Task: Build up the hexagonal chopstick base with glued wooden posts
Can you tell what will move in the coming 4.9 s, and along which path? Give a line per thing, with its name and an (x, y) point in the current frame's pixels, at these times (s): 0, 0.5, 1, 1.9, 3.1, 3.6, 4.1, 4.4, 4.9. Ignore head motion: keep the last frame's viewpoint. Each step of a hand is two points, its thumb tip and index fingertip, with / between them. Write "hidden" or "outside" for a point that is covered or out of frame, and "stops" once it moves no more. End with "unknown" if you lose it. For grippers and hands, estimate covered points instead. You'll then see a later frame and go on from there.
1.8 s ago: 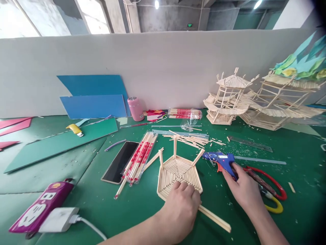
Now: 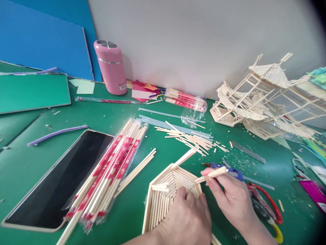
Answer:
blue hot glue gun: (232, 173) (232, 173) (234, 177) (266, 207) (239, 226) (231, 230) (228, 228) (229, 228) (232, 228)
short bundle of wooden chopsticks: (214, 241) (232, 239) (234, 183) (230, 176) (235, 176) stops
left hand: (203, 212)/(202, 203) (220, 203)/(221, 200) (237, 175)/(228, 185) (227, 167)/(223, 181) stops
right hand: (208, 179)/(203, 177) (235, 190)/(229, 174) (238, 192)/(241, 182) (270, 226)/(257, 217) outside/(237, 234) outside/(232, 229) outside/(229, 225) outside/(232, 227) outside/(233, 228)

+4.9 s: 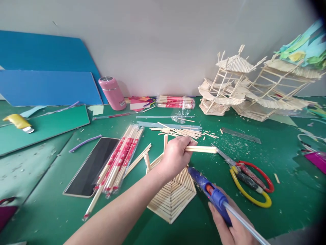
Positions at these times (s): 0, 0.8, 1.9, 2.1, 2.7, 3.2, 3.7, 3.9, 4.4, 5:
blue hot glue gun: (212, 193) (212, 192) (209, 193) (209, 193) (201, 188) (197, 195) (208, 193) (210, 192) (213, 189) (219, 177)
right hand: (213, 210)/(212, 192) (213, 209)/(212, 191) (212, 209)/(210, 191) (211, 208)/(209, 190) (207, 203)/(203, 185) (210, 208)/(201, 187) (213, 209)/(209, 190) (212, 208)/(211, 189) (215, 209)/(211, 191) (218, 191)/(213, 179)

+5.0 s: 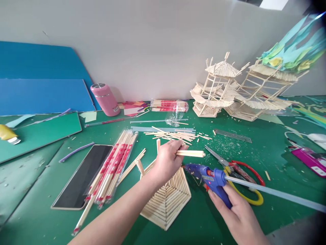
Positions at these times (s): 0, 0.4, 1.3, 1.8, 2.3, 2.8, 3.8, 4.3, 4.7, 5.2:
blue hot glue gun: (212, 179) (211, 175) (209, 170) (208, 175) (207, 180) (211, 184) (205, 197) (200, 201) (200, 203) (198, 204)
right hand: (212, 193)/(208, 181) (213, 190)/(208, 179) (212, 181)/(206, 174) (212, 188)/(206, 176) (213, 196)/(208, 183) (214, 201)/(209, 187) (208, 212)/(205, 193) (210, 215)/(203, 193) (207, 214)/(200, 194) (207, 214)/(199, 194)

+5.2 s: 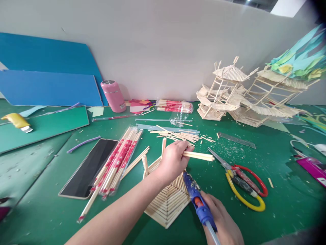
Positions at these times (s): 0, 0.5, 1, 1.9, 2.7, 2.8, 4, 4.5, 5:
blue hot glue gun: (199, 203) (199, 203) (198, 203) (198, 201) (206, 201) (207, 201) (207, 198) (207, 198) (204, 197)
right hand: (207, 215)/(200, 194) (207, 214)/(201, 193) (208, 213)/(200, 193) (209, 210)/(199, 189) (207, 212)/(204, 193) (207, 211)/(204, 193) (207, 208)/(206, 191) stops

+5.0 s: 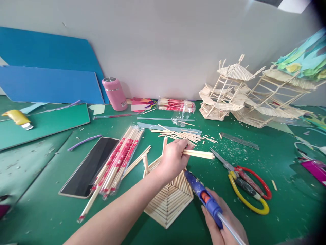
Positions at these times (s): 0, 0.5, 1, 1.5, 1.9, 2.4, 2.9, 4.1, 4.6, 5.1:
blue hot glue gun: (207, 199) (209, 200) (209, 200) (209, 200) (213, 187) (229, 176) (236, 163) (236, 166) stops
short bundle of wooden chopsticks: (196, 153) (195, 153) (195, 153) (195, 153) (195, 153) (196, 154) (196, 157) (196, 220) (194, 213) (193, 212)
left hand: (191, 146)/(189, 157) (191, 146)/(188, 157) (190, 146)/(188, 157) (190, 146)/(188, 157) (190, 146)/(188, 156) (191, 146)/(189, 157) (192, 147)/(190, 157) (190, 196)/(186, 199) (183, 194)/(183, 195) (182, 193)/(182, 194)
right hand: (207, 210)/(205, 191) (208, 211)/(208, 194) (209, 212)/(208, 194) (209, 210)/(208, 192) (210, 203)/(210, 193) (230, 187)/(222, 184) (240, 172)/(243, 170) (186, 163)/(186, 155) (185, 162)/(185, 156) (184, 160)/(185, 155)

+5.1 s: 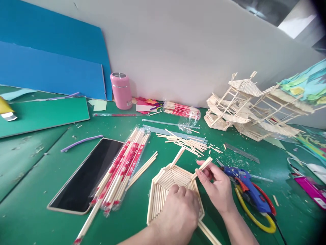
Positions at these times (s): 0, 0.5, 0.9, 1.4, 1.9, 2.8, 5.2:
hexagonal chopstick base with posts: (175, 195) (175, 195) (175, 195) (175, 195) (175, 195) (191, 198) hidden
short bundle of wooden chopsticks: (206, 231) (207, 232) (206, 231) (206, 231) (206, 232) (162, 241) hidden
left hand: (193, 207)/(193, 208) (193, 204)/(193, 207) (193, 202)/(193, 206) (192, 202)/(193, 205) (194, 202)/(195, 207) (174, 230)/outside unknown
right hand: (198, 171)/(197, 165) (201, 170)/(197, 168) (201, 170)/(197, 168) (200, 170)/(196, 168) (209, 176)/(207, 168) (221, 191)/(211, 180) unknown

